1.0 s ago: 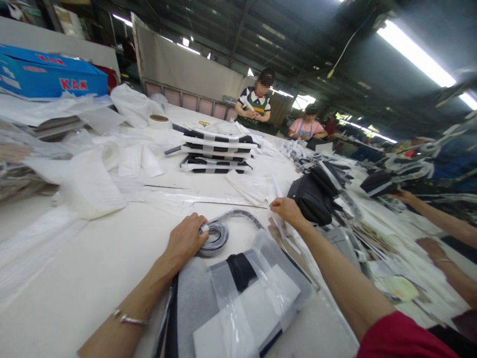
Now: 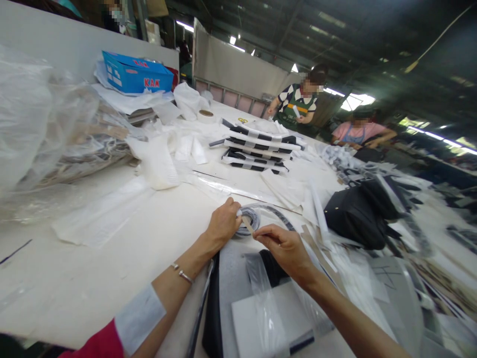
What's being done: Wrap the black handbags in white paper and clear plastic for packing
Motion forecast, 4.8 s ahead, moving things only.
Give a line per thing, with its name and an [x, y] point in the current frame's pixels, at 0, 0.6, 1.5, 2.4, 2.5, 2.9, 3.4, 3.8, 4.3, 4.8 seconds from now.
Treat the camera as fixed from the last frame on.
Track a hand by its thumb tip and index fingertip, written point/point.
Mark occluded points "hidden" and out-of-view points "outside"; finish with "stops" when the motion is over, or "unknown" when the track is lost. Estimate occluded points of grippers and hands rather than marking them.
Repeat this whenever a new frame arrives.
small white paper strip: [248, 225] [247, 222] [245, 223] [244, 222] [244, 222] [244, 222] [244, 208] [243, 213] [242, 220] [241, 218]
left hand: [237, 215]/[239, 210] [239, 215]/[242, 212] [239, 216]/[243, 214] [244, 222]/[246, 223] [242, 222]/[244, 221] [239, 226]/[243, 219] [240, 225]/[246, 218] stops
right hand: [259, 236]/[255, 236] [255, 231]/[249, 233] [251, 232]/[246, 237] [252, 228]/[251, 234] [250, 225]/[250, 231] [251, 228]/[249, 227] [246, 214]/[243, 206] [244, 216]/[244, 211] [245, 211]/[245, 208] [252, 212]/[246, 206]

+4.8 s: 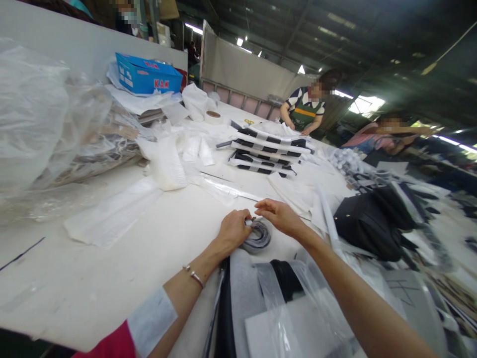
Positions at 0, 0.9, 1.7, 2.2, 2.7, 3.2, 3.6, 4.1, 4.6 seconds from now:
black handbag in white wrapping with coiled strap: [279, 303] [279, 303] [277, 298] [275, 291] [291, 315] outside outside outside outside
small white paper strip: [248, 222] [250, 223] [250, 224] [249, 223] [272, 233] [292, 249] [281, 252] [268, 242] [268, 242]
left hand: [247, 226]/[250, 220] [248, 225]/[249, 221] [248, 225]/[249, 221] [247, 225]/[250, 221] [272, 223]/[271, 234] [299, 250]/[288, 249] [288, 252]/[278, 245] [272, 251]/[263, 239] [270, 247]/[262, 239]
right hand: [260, 216]/[254, 210] [255, 225]/[252, 224] [252, 224]/[252, 221] [254, 221]/[251, 222] [286, 232]/[278, 235] [311, 258]/[301, 261] [299, 258]/[292, 264] [281, 255]/[274, 256] [283, 257]/[277, 258]

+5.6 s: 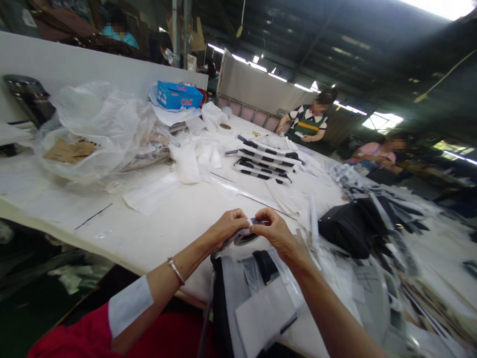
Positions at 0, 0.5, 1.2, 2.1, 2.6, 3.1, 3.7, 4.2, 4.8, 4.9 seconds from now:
black handbag in white wrapping with coiled strap: [259, 291] [255, 278] [255, 276] [259, 280] [260, 287] [256, 292] [257, 293] [259, 292] [264, 291] [265, 291]
left hand: [251, 226]/[247, 225] [254, 220]/[246, 219] [254, 220]/[248, 218] [253, 219]/[247, 217] [252, 222]/[248, 220] [252, 223]/[248, 221] [252, 224]/[248, 224] [252, 225]/[253, 220] [248, 229]/[250, 208] [249, 228]/[251, 209]
right hand: [253, 227]/[258, 218] [344, 257]/[339, 252] [432, 348]/[425, 349] unknown

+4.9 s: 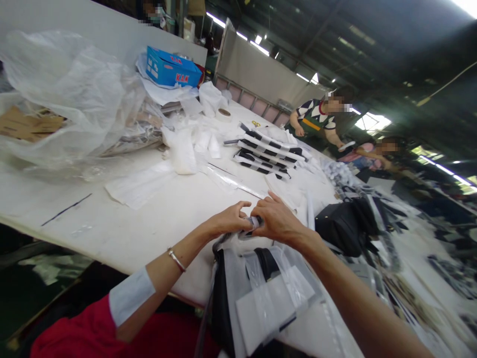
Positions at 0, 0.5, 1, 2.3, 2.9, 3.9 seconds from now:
black handbag in white wrapping with coiled strap: [262, 290] [261, 274] [255, 274] [246, 261] [245, 273] [246, 272]
small white paper strip: [252, 223] [248, 209] stops
left hand: [252, 228]/[252, 206] [232, 203]/[227, 190] [245, 255]/[246, 232] [224, 245]/[220, 224] [228, 247]/[227, 233] [209, 224]/[214, 213]
right hand: [253, 231]/[253, 221] [272, 209]/[271, 199] [291, 286]/[289, 265] [281, 294]/[284, 265] [267, 278]/[267, 257] [255, 324]/[263, 273]

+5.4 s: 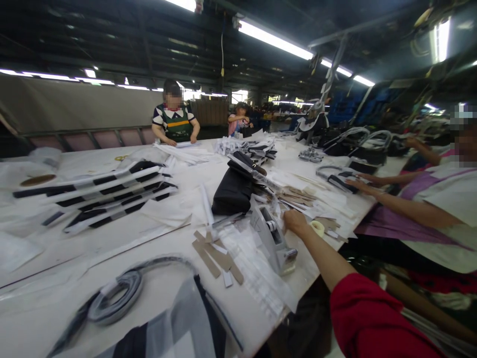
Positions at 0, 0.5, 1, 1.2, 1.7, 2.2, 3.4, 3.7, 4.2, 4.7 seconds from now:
black handbag in white wrapping with coiled strap: [157, 328] [157, 328] [157, 328] [157, 328] [157, 328] [157, 328] [157, 328] [157, 328] outside outside
brown cardboard hang tag with string: hidden [291, 194] [240, 226] [167, 296] outside outside hidden hidden hidden outside
right hand: [281, 218]/[284, 216] [293, 187]/[290, 188] [242, 212]/[240, 215] [172, 277]/[168, 284] outside outside outside outside [94, 342]/[100, 350] outside

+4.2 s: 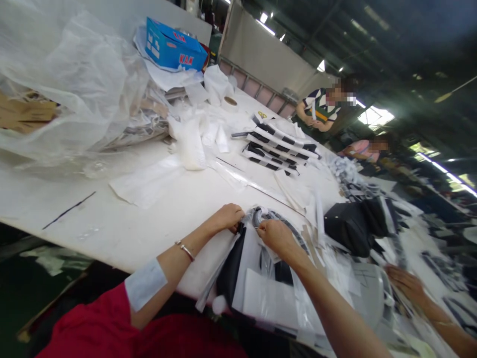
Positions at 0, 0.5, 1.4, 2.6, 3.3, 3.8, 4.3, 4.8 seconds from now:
brown cardboard hang tag with string: hidden [265, 236] hidden [243, 219] [239, 225] [241, 223] [238, 223] [236, 221]
left hand: [244, 216]/[244, 223] [243, 221]/[249, 217] [231, 222]/[238, 223] [241, 209]/[239, 211] [241, 215]/[242, 215] [237, 219]/[239, 216] [237, 218]/[235, 218] [234, 214]/[231, 214]
right hand: [260, 230]/[260, 237] [248, 221]/[258, 230] [255, 226]/[257, 218] [242, 213]/[243, 218] [236, 218]/[239, 220] [241, 214]/[242, 218] [237, 216]/[239, 214] [236, 213]/[237, 217]

